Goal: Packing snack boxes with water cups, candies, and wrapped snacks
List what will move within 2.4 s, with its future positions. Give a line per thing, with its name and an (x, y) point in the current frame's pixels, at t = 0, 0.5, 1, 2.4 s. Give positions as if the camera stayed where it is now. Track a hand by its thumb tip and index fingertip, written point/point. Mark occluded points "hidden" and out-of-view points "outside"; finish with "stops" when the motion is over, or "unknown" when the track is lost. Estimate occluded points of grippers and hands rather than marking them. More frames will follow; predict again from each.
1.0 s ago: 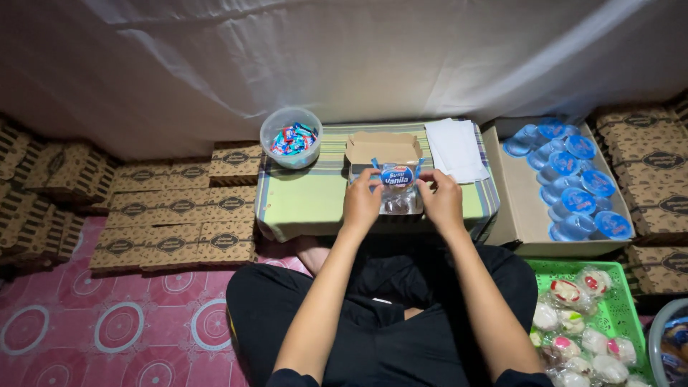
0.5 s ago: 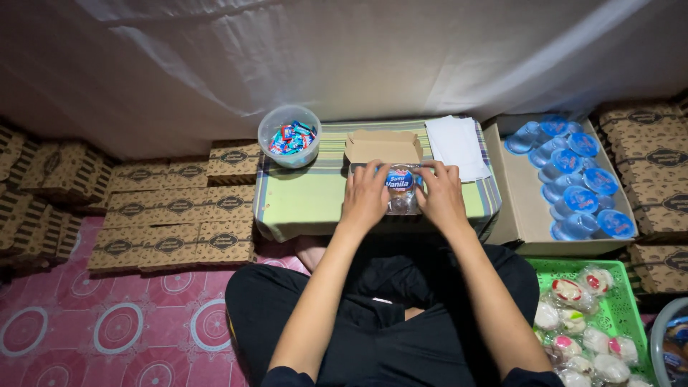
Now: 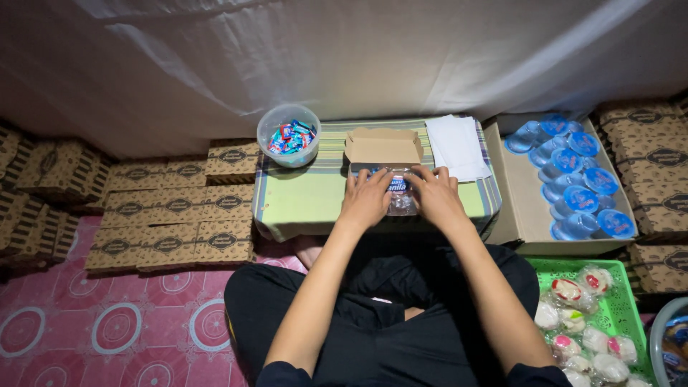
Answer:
left hand: (388, 195)/(392, 175) (389, 195)/(389, 181) (383, 195)/(384, 182) (340, 180)/(344, 164)
right hand: (415, 196)/(407, 178) (415, 191)/(405, 184) (406, 198)/(407, 190) (424, 180)/(428, 151)

